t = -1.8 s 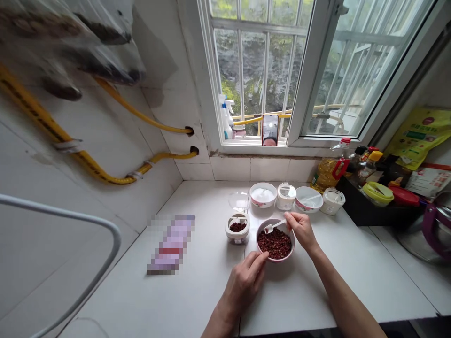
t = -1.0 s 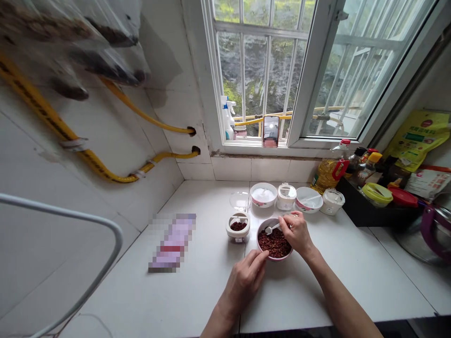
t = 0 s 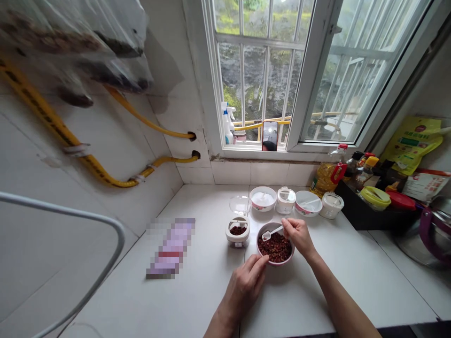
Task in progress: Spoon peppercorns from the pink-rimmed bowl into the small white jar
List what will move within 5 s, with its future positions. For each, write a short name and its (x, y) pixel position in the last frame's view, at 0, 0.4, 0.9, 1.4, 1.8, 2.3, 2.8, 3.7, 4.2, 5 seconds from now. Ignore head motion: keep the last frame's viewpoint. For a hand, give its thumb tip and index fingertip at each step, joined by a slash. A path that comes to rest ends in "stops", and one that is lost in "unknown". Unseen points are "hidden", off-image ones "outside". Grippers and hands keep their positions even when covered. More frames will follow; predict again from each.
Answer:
small white plastic spoon: (273, 232) (271, 235) (270, 224) (251, 222) (274, 236) (277, 233) (276, 232) (276, 230) (271, 232) (248, 222)
right hand: (281, 218)/(288, 235) (277, 222)/(288, 238) (281, 211)/(284, 229) (260, 214)/(267, 229) (276, 222)/(288, 237) (282, 220)/(294, 235) (283, 219)/(295, 233) (285, 217)/(295, 232) (280, 219)/(289, 235) (253, 216)/(261, 230)

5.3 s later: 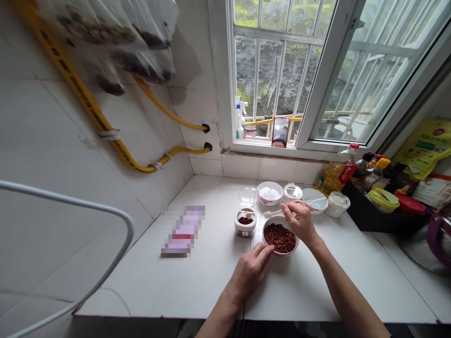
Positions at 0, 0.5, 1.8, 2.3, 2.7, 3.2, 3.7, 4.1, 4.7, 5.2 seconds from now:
small white plastic spoon: (275, 212) (280, 226) (279, 227) (266, 210) (276, 215) (280, 225) (282, 225) (282, 221) (260, 214) (279, 228)
right hand: (282, 205)/(288, 221) (285, 217)/(292, 231) (287, 215)/(294, 233) (276, 205)/(276, 220) (282, 207)/(288, 221) (285, 215)/(292, 230) (290, 213)/(296, 231) (292, 208)/(294, 226) (272, 211)/(274, 224) (283, 217)/(293, 231)

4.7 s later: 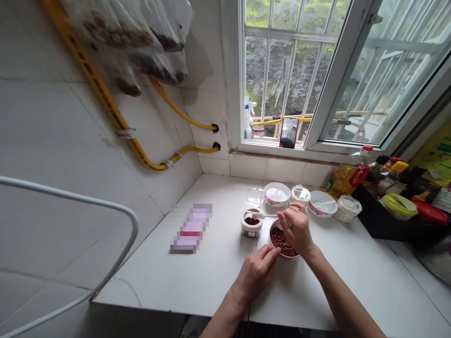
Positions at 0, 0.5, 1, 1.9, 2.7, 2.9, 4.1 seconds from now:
small white plastic spoon: (266, 215) (285, 230) (286, 227) (278, 213) (292, 221) (287, 223) (287, 221)
right hand: (279, 212)/(281, 225) (290, 219)/(299, 234) (294, 215)/(302, 234) (290, 203)/(291, 222) (295, 211)/(305, 227) (291, 215)/(298, 228) (297, 208)/(300, 226)

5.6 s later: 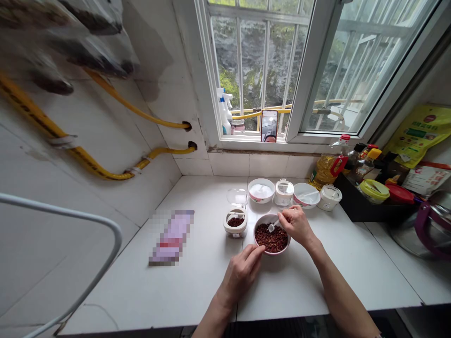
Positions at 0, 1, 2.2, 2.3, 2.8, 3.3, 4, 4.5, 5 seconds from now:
small white plastic spoon: (276, 223) (272, 224) (250, 212) (264, 213) (267, 224) (269, 224) (267, 226) (269, 224) (257, 209)
right hand: (278, 212)/(287, 226) (279, 211)/(286, 226) (258, 204)/(264, 218) (271, 203)/(277, 219) (274, 214)/(280, 226) (277, 213)/(285, 227) (275, 214)/(282, 230) (278, 211)/(285, 229) (268, 202)/(271, 218)

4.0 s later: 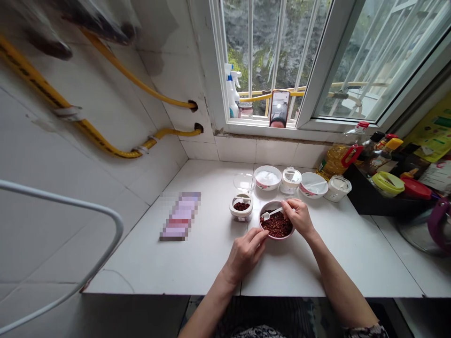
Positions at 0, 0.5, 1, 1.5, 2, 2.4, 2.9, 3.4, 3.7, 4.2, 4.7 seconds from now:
small white plastic spoon: (273, 212) (275, 210) (264, 195) (277, 206) (275, 207) (275, 208) (276, 206) (264, 193) (253, 200) (273, 210) (277, 208)
right hand: (281, 201)/(288, 217) (285, 199)/(291, 216) (276, 188)/(278, 204) (281, 196)/(288, 209) (285, 197)/(291, 212) (284, 198)/(290, 212) (286, 196)/(291, 212) (276, 186)/(277, 202) (264, 193)/(267, 206) (276, 199)/(284, 214) (287, 196)/(291, 212)

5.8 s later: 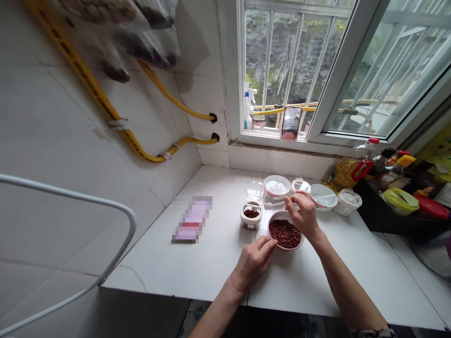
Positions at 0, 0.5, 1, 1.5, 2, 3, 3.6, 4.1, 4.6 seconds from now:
small white plastic spoon: (276, 204) (284, 221) (283, 224) (285, 222) (284, 223) (289, 217) (269, 198) (288, 213) (286, 221)
right hand: (285, 198)/(287, 211) (290, 210)/(298, 225) (289, 213)/(295, 227) (295, 208)/(298, 224) (293, 209)/(298, 226) (299, 206)/(302, 223) (281, 191)/(282, 208) (295, 204)/(301, 218) (291, 212)/(296, 226)

